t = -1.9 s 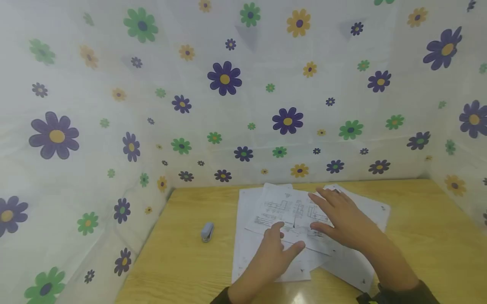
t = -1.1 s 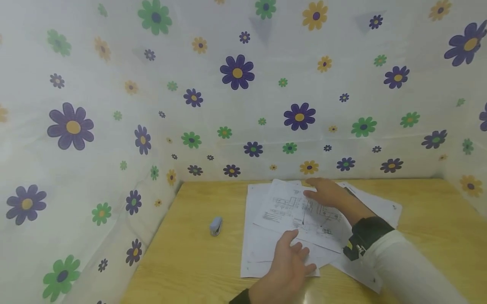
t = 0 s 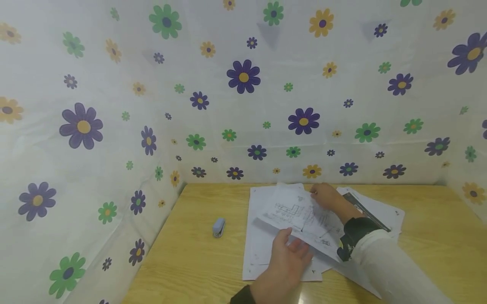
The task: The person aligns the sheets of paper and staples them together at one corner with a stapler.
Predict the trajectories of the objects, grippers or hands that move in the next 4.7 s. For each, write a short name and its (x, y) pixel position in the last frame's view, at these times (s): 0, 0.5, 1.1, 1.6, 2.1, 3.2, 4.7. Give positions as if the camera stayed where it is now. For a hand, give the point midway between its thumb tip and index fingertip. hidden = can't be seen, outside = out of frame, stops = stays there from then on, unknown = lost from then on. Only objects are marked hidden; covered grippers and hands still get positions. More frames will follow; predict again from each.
sheet with technical drawing: (306, 221) (302, 215) (311, 213) (320, 227) (323, 238) (322, 260) (322, 265)
left hand: (280, 226) (268, 213) (263, 198) (263, 201) (266, 212) (273, 238) (272, 246)
right hand: (299, 190) (304, 184) (330, 192) (346, 210) (354, 229) (348, 252) (344, 250)

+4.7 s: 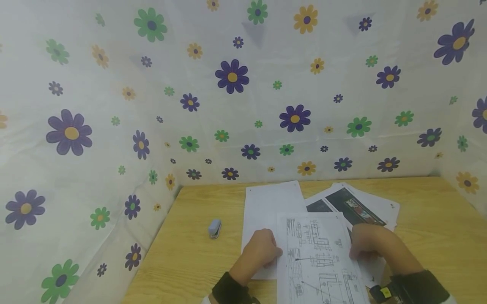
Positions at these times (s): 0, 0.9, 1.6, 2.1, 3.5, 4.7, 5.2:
blank white sheet: (269, 218) (269, 218) (272, 220) (272, 221) (270, 203) (287, 181) (312, 217)
left hand: (267, 245) (243, 216) (245, 219) (244, 218) (233, 203) (240, 190) (252, 204)
right hand: (339, 246) (331, 226) (300, 190) (295, 195) (289, 184) (316, 160) (339, 183)

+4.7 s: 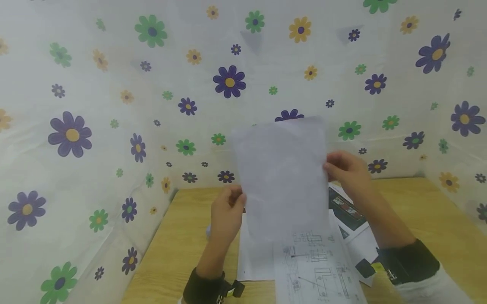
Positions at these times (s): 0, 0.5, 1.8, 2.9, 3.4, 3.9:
blank white sheet: (284, 181) (308, 214) (313, 228) (309, 240) (309, 244) (307, 247)
left hand: (238, 191) (250, 203) (257, 213) (259, 228) (260, 233) (260, 236)
right hand: (311, 161) (333, 183) (336, 200) (330, 216) (329, 221) (327, 224)

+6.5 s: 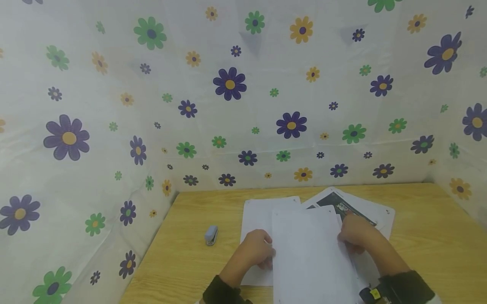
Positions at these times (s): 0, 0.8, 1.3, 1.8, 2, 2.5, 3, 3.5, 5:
blank white sheet: (261, 223) (261, 223) (261, 223) (252, 245) (250, 244) (253, 243) (253, 237) (252, 227) (225, 210)
left hand: (263, 242) (246, 231) (231, 225) (236, 225) (237, 224) (238, 222) (241, 220) (242, 211) (214, 186)

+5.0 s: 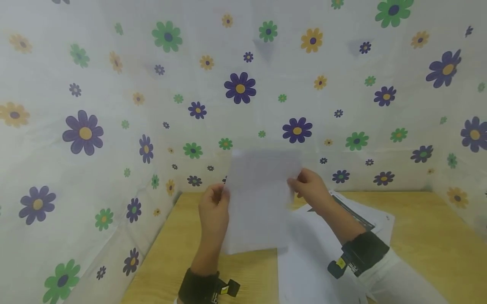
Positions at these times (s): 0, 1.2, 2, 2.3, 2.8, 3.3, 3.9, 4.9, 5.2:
blank white sheet: (260, 200) (308, 213) (317, 225) (317, 229) (315, 237) (313, 242) (314, 247) (314, 255) (314, 255)
left hand: (222, 186) (255, 201) (261, 209) (260, 211) (262, 215) (263, 221) (265, 229) (268, 238) (269, 238)
right hand: (278, 175) (334, 189) (346, 200) (344, 205) (341, 213) (336, 219) (335, 226) (333, 234) (333, 235)

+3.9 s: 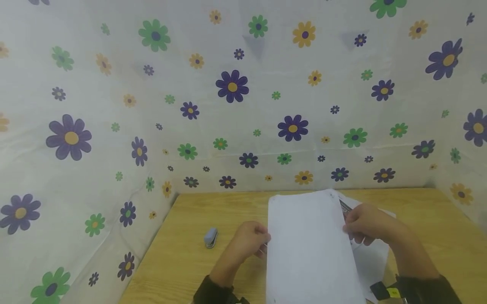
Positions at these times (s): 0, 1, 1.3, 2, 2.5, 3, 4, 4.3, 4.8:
blank white sheet: (311, 248) (312, 256) (312, 257) (314, 258) (314, 258) (313, 257) (302, 257) stops
sheet with dark printed picture: (345, 212) (345, 212) (345, 212) (345, 212) (345, 212) (345, 212) (345, 212) (345, 212) (324, 227)
left hand: (260, 231) (265, 239) (265, 240) (267, 240) (266, 240) (266, 240) (255, 235) (259, 222) (283, 205)
right hand: (332, 226) (330, 234) (331, 235) (335, 239) (337, 234) (332, 238) (331, 222) (340, 227) (346, 235)

